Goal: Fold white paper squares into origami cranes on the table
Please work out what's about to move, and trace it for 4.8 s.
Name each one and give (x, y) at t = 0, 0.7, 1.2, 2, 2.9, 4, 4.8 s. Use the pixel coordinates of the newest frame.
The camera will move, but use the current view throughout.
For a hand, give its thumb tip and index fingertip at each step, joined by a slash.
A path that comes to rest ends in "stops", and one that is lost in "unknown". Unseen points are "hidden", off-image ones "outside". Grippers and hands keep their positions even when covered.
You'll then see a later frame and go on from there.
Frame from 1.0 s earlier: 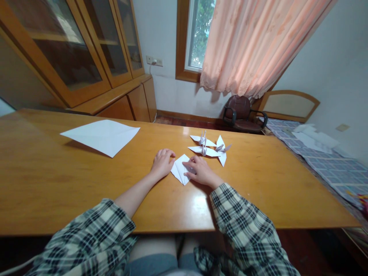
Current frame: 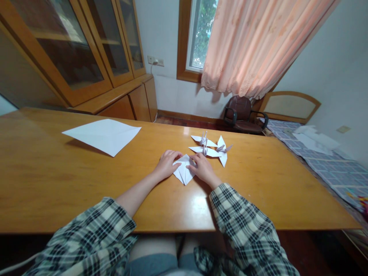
left hand: (180, 163)/(182, 158) (181, 167)/(185, 168) (179, 171)/(185, 168) (179, 161)/(183, 158) (182, 175)/(183, 161) (179, 180)/(177, 171) (179, 179)/(178, 173)
right hand: (188, 166)/(188, 158) (191, 166)/(188, 167) (193, 169)/(186, 166) (192, 161)/(190, 161) (193, 165)/(192, 164) (192, 175)/(192, 172) (191, 172)/(192, 171)

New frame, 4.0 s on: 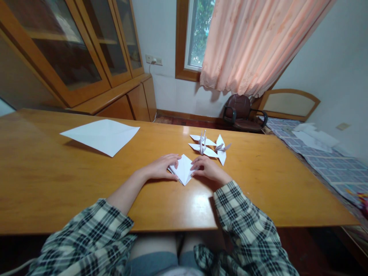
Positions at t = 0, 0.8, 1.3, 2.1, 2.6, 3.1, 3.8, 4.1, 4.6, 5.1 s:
partly folded white origami paper: (183, 170) (184, 170) (183, 168) (184, 167) (184, 166) (182, 167) (183, 163) (182, 165) (182, 164) (181, 161)
left hand: (178, 180)/(176, 170) (178, 178)/(177, 172) (178, 178)/(177, 168) (180, 162)/(175, 165) (179, 159)/(175, 163) (177, 160)/(174, 162) (179, 158)/(176, 157) (178, 157)/(175, 159) (178, 158)/(176, 157) (176, 155)/(175, 155)
right hand: (191, 175)/(191, 171) (190, 171)/(191, 171) (192, 170)/(191, 172) (194, 160)/(192, 160) (192, 163)/(195, 164) (191, 161)/(193, 162) (192, 157)/(193, 161) (192, 156)/(195, 162) (191, 154)/(191, 158) (193, 158)/(189, 157)

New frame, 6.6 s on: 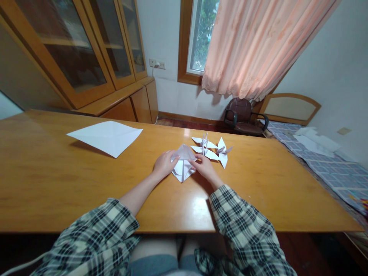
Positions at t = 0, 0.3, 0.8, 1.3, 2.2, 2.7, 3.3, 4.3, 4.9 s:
partly folded white origami paper: (183, 164) (185, 165) (185, 165) (184, 166) (184, 165) (184, 165) (186, 166) (186, 170) (188, 171)
left hand: (178, 157)/(178, 155) (180, 157)/(180, 158) (180, 156)/(181, 157) (180, 157)/(182, 157) (179, 156)/(179, 157) (179, 156)/(180, 157) (180, 157)/(182, 157) (182, 161)/(184, 162) (183, 162)/(183, 165)

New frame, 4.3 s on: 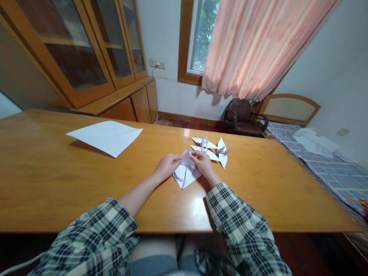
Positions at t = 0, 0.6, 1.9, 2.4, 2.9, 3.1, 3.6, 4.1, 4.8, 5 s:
left hand: (182, 161)/(183, 162) (182, 162)/(182, 165) (183, 163)/(184, 164) (176, 153)/(182, 155) (178, 160)/(180, 162) (179, 160)/(181, 164) (181, 164)/(180, 166) (183, 165)/(178, 165) (185, 166)/(178, 167) (185, 163)/(182, 165)
right hand: (189, 156)/(188, 155) (190, 154)/(189, 153) (190, 157)/(190, 150) (192, 165)/(195, 169) (193, 162)/(194, 165) (193, 162)/(194, 165) (191, 162)/(194, 166) (191, 162)/(192, 165) (189, 165)/(192, 166) (189, 165)/(192, 167)

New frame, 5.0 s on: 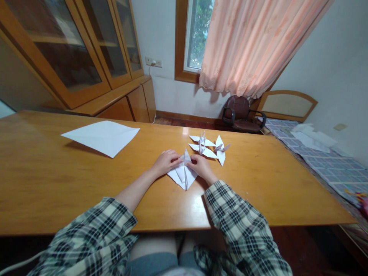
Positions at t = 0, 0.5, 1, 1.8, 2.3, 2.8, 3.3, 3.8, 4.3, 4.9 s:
right hand: (187, 163)/(190, 165) (185, 165)/(189, 167) (182, 167)/(187, 169) (189, 158)/(186, 152) (186, 158)/(182, 157) (185, 158)/(181, 157) (184, 156)/(181, 156) (185, 159)/(181, 158) (185, 157)/(183, 157) (185, 156)/(186, 157)

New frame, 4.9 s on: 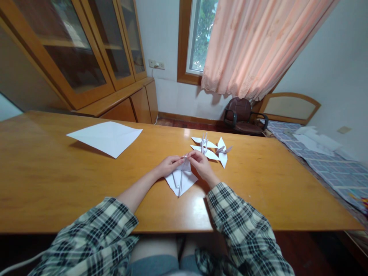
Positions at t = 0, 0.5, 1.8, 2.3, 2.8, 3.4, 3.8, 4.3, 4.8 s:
partly folded white origami paper: (182, 177) (182, 179) (182, 183) (183, 183) (183, 174) (187, 172) stops
left hand: (184, 160)/(182, 167) (186, 162)/(182, 169) (186, 163)/(185, 169) (188, 163)/(185, 171) (184, 157)/(184, 162) (179, 165)/(183, 166) (182, 166)/(183, 167) (185, 171)/(182, 165) (186, 181)/(183, 166)
right hand: (188, 158)/(188, 158) (188, 159)/(185, 159) (186, 158)/(188, 162) (191, 152)/(187, 157) (191, 167)/(191, 163) (198, 166)/(193, 167) (195, 168)/(191, 169) (190, 175)/(191, 168) (189, 184)/(191, 167)

